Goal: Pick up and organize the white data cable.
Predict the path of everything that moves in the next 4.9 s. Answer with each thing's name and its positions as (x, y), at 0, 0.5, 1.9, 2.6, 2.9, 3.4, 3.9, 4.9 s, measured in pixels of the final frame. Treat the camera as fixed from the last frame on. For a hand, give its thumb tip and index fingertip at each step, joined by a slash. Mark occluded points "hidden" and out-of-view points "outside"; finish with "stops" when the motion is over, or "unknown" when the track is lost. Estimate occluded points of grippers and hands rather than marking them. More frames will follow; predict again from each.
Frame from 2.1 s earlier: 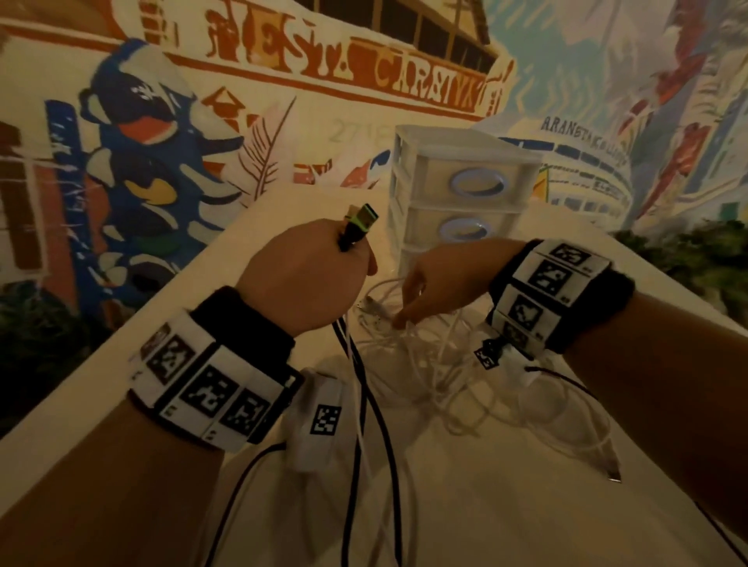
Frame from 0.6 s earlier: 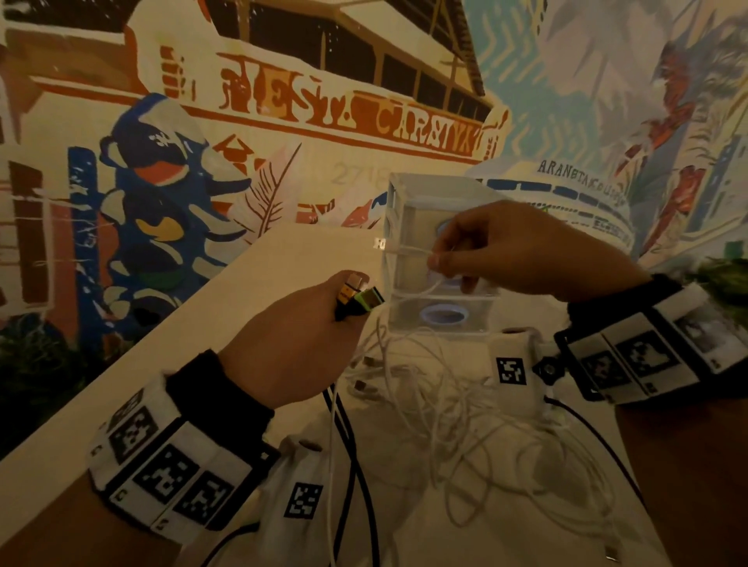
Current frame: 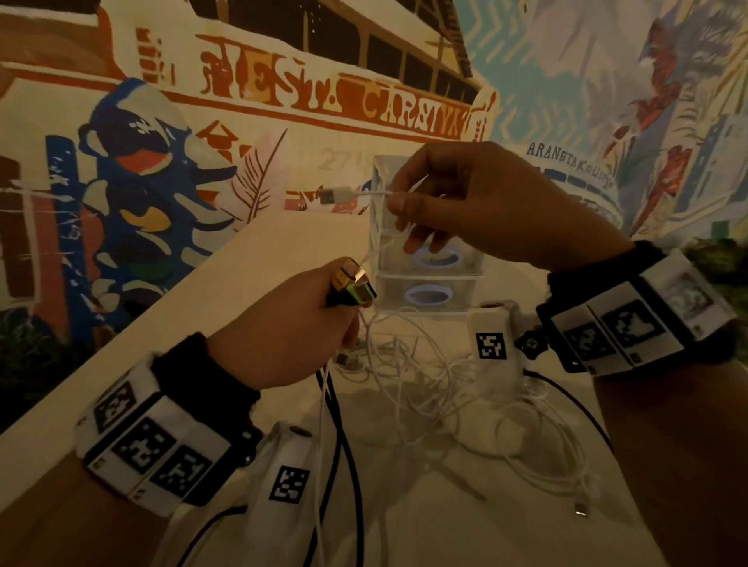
bunch of black and white cables: (324, 376) (321, 365) (317, 359) (315, 362) (316, 362) (316, 363) (315, 380) (365, 355)
white USB cable: (386, 240) (369, 297) (389, 293) (382, 295) (383, 295) (399, 292) (419, 282) (419, 234)
tangle of white cables: (456, 392) (448, 393) (465, 379) (461, 372) (462, 372) (464, 373) (463, 365) (484, 359)
left hand: (356, 293)/(364, 309) (354, 258)/(363, 287) (343, 247)/(352, 272) (341, 256)/(352, 280) (343, 261)/(354, 288) (351, 267)/(363, 303) (347, 297)/(354, 335) (413, 261)/(429, 270)
right hand: (396, 199)/(395, 200) (381, 315)/(371, 302) (412, 295)/(417, 301) (414, 271)/(429, 281) (416, 270)/(429, 286) (419, 261)/(434, 265) (429, 246)/(440, 260) (434, 192)/(436, 213)

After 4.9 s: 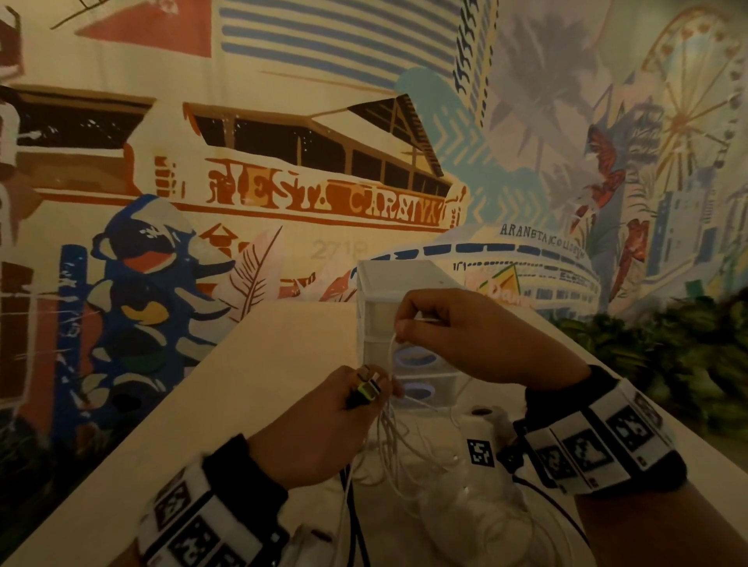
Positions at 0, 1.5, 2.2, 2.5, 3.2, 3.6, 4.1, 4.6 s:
bunch of black and white cables: (347, 477) (351, 484) (354, 492) (356, 497) (347, 494) stops
white USB cable: (392, 357) (396, 365) (395, 351) (397, 349) (394, 344) (399, 340) (406, 309) (373, 320)
tangle of white cables: (450, 485) (448, 504) (454, 514) (456, 517) (471, 529) stops
left hand: (388, 381)/(402, 387) (373, 369)/(402, 397) (386, 385)/(408, 385) (397, 398)/(393, 430) (373, 378)/(392, 393) (373, 377)/(390, 395) (379, 388)/(401, 380) (370, 389)/(381, 406)
right hand: (401, 322)/(404, 338) (407, 331)/(402, 307) (391, 354)/(410, 378) (391, 346)/(407, 369) (406, 329)/(422, 364) (409, 376)/(424, 384) (414, 323)/(421, 343) (395, 411)/(388, 401)

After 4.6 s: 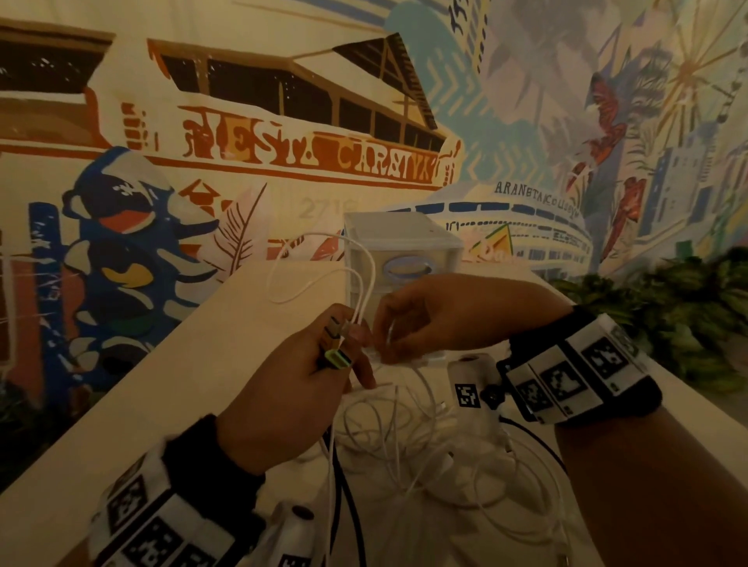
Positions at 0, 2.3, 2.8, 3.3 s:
bunch of black and white cables: (330, 442) hidden hidden outside
white USB cable: (356, 263) hidden outside outside

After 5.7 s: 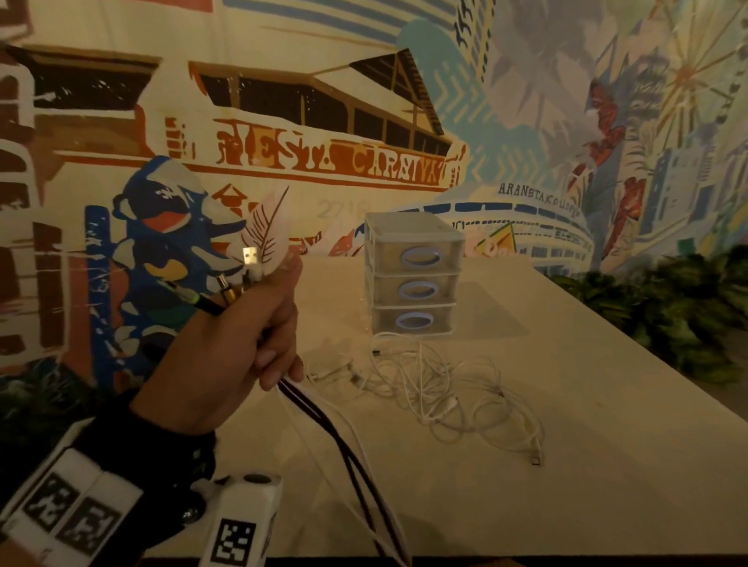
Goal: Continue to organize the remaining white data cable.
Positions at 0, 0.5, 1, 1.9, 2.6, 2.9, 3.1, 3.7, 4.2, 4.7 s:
bunch of black and white cables: hidden hidden (328, 459) (287, 356) (305, 382) (291, 391) (281, 390) (274, 404) (351, 422) (344, 436)
white USB cable: (345, 374) hidden hidden (329, 329) (362, 343) (350, 335) (401, 351) (405, 334) (401, 324) (431, 333)
tangle of white cables: (453, 395) (453, 395) (453, 395) (453, 395) (453, 395) (453, 395) (453, 395) (453, 395) (451, 380) (456, 394)

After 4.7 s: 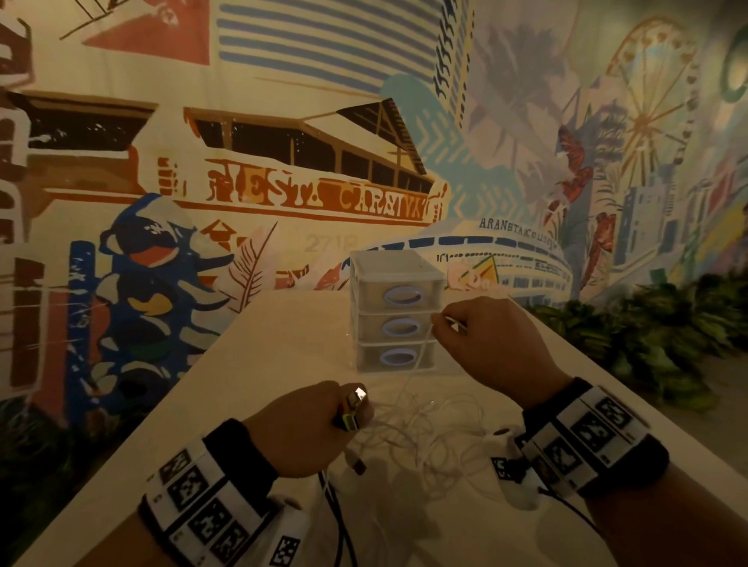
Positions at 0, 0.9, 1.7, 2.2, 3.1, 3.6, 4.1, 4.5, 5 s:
bunch of black and white cables: (326, 482) (315, 499) (326, 461) (345, 494) (320, 472) (341, 498) (376, 562) (366, 555) (373, 557)
white USB cable: (411, 374) (433, 364) (408, 390) (422, 396) (454, 390) (435, 514) (469, 553) (438, 493) (400, 515)
tangle of white cables: (432, 438) (429, 438) (429, 454) (460, 493) stops
left hand: (362, 412)/(353, 432) (356, 427)/(338, 442) (361, 372)/(364, 337) (395, 412)/(410, 378) (350, 383)/(345, 402) (390, 393)/(403, 406) (444, 450)/(447, 460) (423, 430)/(439, 397) (432, 436)/(429, 488)
right hand: (437, 313)/(465, 346) (469, 287)/(480, 315) (454, 345)/(440, 350) (452, 354)/(437, 361) (574, 359)/(569, 398) outside (450, 472)/(448, 507) (440, 523)/(453, 549) (384, 564)/outside

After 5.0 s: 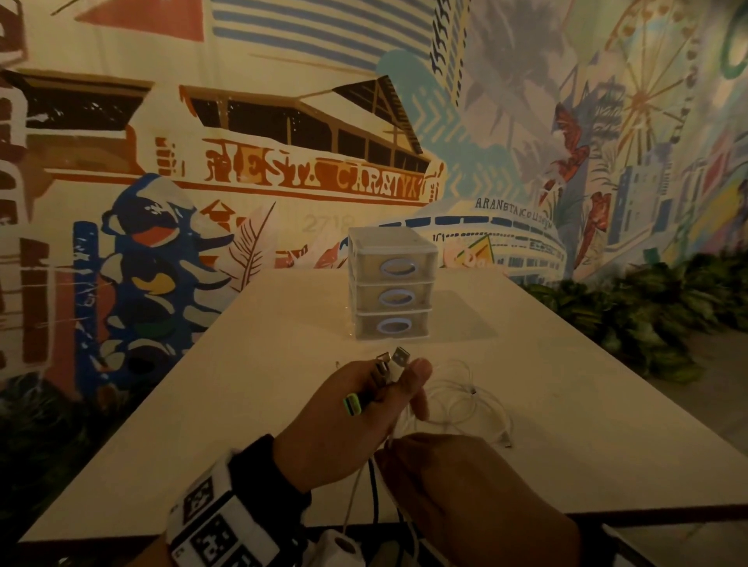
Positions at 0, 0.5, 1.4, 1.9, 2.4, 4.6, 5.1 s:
bunch of black and white cables: (372, 465) (355, 435) hidden hidden hidden hidden hidden
white USB cable: (394, 435) (389, 458) hidden hidden hidden hidden hidden
left hand: (421, 370)/(418, 415) (376, 334)/(357, 391) unknown
right hand: (380, 470)/(407, 490) (394, 487)/(396, 493) unknown

